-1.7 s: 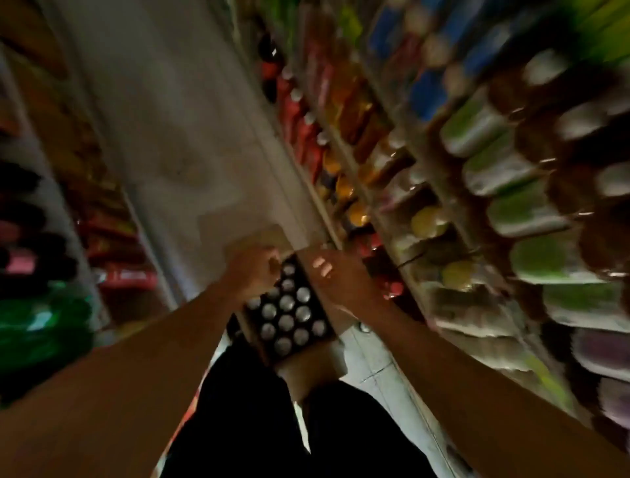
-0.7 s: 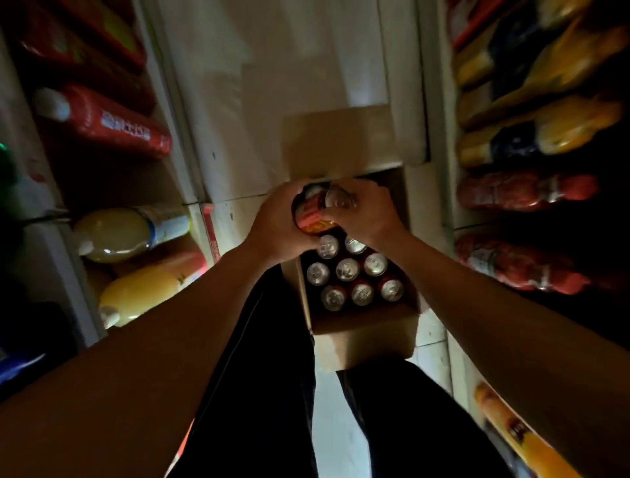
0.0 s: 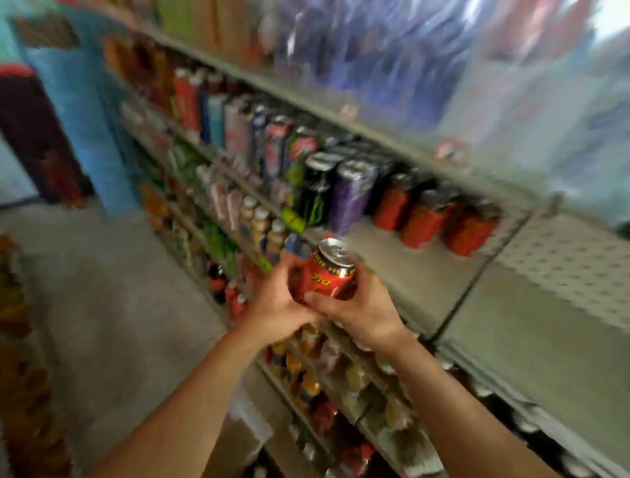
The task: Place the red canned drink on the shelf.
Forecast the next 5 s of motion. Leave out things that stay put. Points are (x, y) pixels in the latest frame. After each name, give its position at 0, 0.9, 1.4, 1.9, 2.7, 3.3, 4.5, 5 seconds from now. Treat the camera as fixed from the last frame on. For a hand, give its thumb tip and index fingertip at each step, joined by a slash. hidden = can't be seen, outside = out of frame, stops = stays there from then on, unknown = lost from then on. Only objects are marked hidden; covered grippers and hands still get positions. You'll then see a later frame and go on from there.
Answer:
red can with yellow lettering: (327, 271) (451, 247) (452, 244) (455, 239) stops
red can with yellow lettering: outside outside outside outside outside outside (398, 227) (385, 228)
left hand: (329, 320)/(312, 275) (410, 287)/(392, 280) (408, 284)/(395, 276) (378, 284)/(383, 268) outside outside (399, 272)/(397, 235) (353, 284)/(358, 250)
right hand: (304, 301)/(324, 268) (431, 263)/(459, 246) (437, 254)/(456, 247) (430, 282)/(438, 276) outside outside (373, 250)/(406, 219) (369, 243)/(395, 223)

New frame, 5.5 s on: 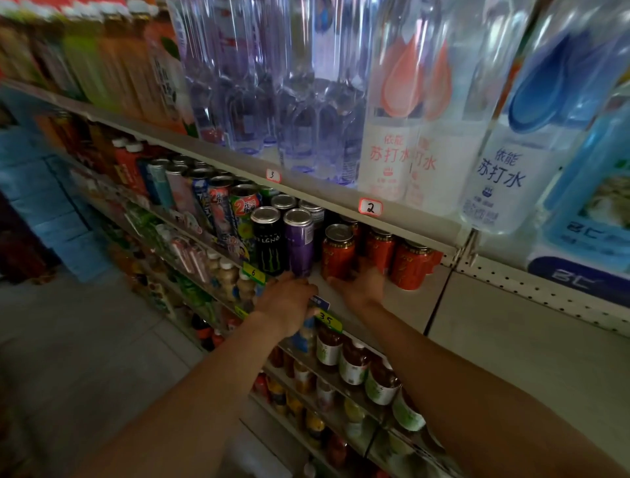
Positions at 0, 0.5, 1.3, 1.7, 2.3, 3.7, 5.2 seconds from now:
red can with yellow lettering: outside outside outside outside outside (366, 266) hidden
left hand: (317, 307)/(315, 296) (316, 309)/(317, 287) outside outside outside (324, 316)/(330, 308) outside
right hand: (327, 279)/(348, 262) (324, 272)/(343, 263) outside outside outside (351, 292)/(372, 275) outside

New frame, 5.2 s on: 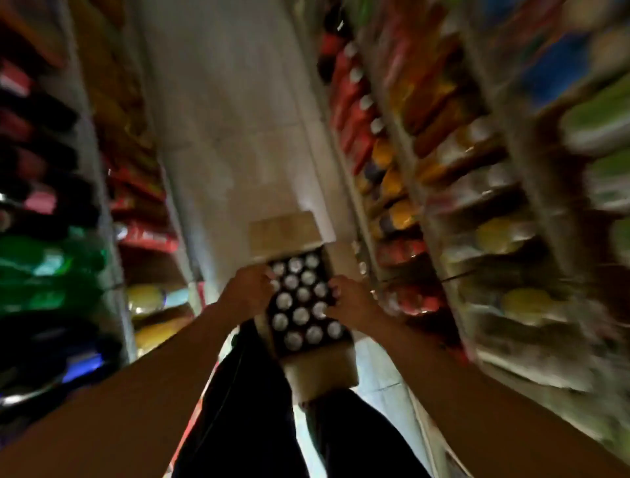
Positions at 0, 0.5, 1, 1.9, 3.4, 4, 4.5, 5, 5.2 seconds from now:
red can with yellow lettering: (283, 301) (281, 304) (300, 250) hidden outside stops
red can with yellow lettering: (281, 321) (281, 321) (281, 321) (281, 321) (281, 321) (281, 321) (277, 324) (340, 205) outside
left hand: (272, 284)/(277, 284) (256, 302)/(261, 298) (294, 282)/(299, 243) unknown
right hand: (320, 315)/(331, 289) (274, 311)/(277, 290) (301, 237)/(301, 235) unknown

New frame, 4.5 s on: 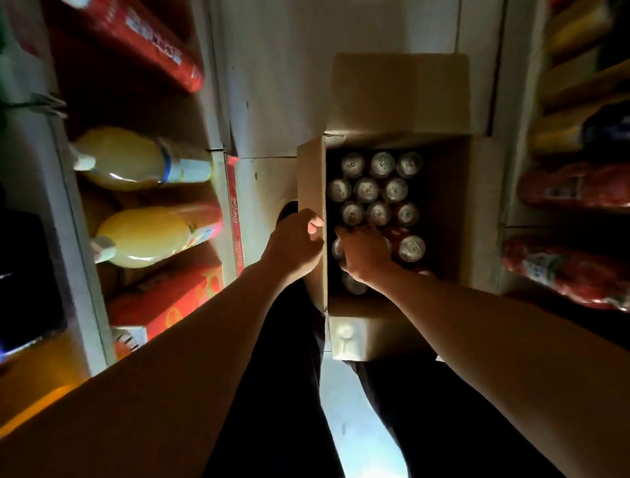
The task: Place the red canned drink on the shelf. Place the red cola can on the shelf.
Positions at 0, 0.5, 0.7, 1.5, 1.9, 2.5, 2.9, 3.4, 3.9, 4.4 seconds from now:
red cola can: (408, 247) (408, 247) (408, 247) (408, 247) (408, 247) (408, 247) (408, 247) (403, 244) (445, 257) hidden

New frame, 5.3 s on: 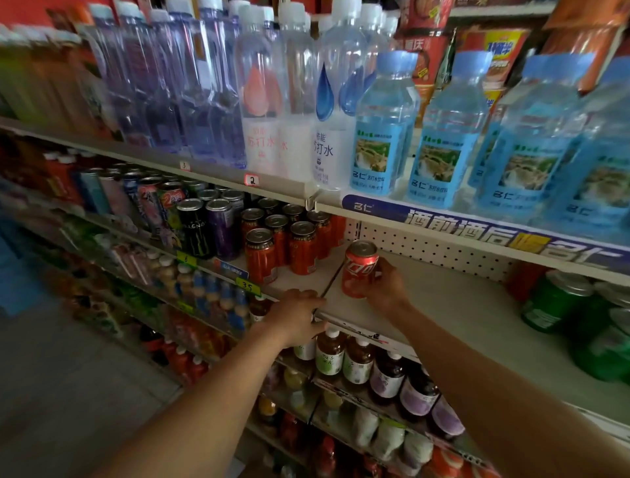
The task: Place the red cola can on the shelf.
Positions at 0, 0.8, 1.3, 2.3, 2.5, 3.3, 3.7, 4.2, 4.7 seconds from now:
red cola can: (359, 269) (369, 240) (368, 239) hidden hidden hidden (352, 233) stops
red cola can: outside outside outside outside outside (223, 477) (292, 301) (349, 261) (357, 257)
left hand: (329, 320)/(327, 298) (326, 312)/(325, 299) (326, 311)/(325, 297) outside outside outside (304, 345)/(293, 309) (358, 290)/(337, 254) (336, 296)/(335, 283)
right hand: (348, 288)/(365, 263) (359, 255)/(375, 246) (358, 248)/(374, 244) outside outside (217, 460)/(221, 461) (282, 321)/(289, 296) (337, 283)/(354, 250) (345, 274)/(363, 256)

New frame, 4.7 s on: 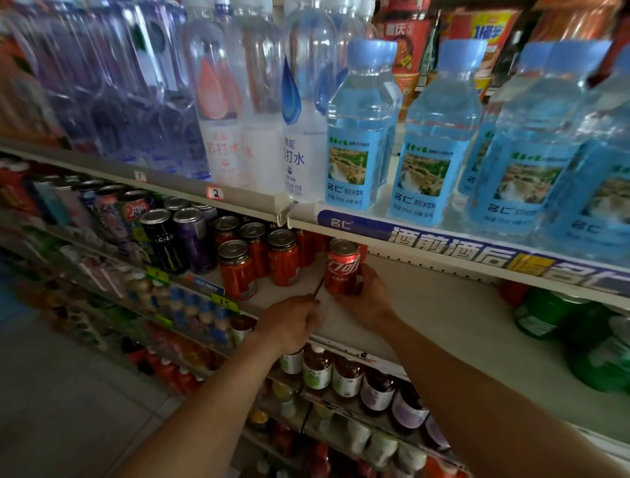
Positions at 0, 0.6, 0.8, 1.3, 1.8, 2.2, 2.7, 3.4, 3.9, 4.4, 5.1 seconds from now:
red cola can: (342, 267) (348, 258) (347, 258) (350, 252) stops
red cola can: hidden hidden hidden outside outside outside outside outside (275, 340) (337, 288) (337, 278)
left hand: (320, 312)/(319, 296) (318, 311)/(320, 295) (316, 312)/(321, 295) (241, 369)/(245, 358) outside outside outside outside (292, 391)/(280, 340) (333, 325)/(323, 310) (321, 318)/(315, 314)
right hand: (329, 287)/(348, 265) (339, 279)/(356, 261) (337, 277)/(356, 261) (247, 366)/(244, 364) outside outside outside outside (252, 381)/(272, 322) (326, 308)/(343, 267) (325, 304)/(346, 273)

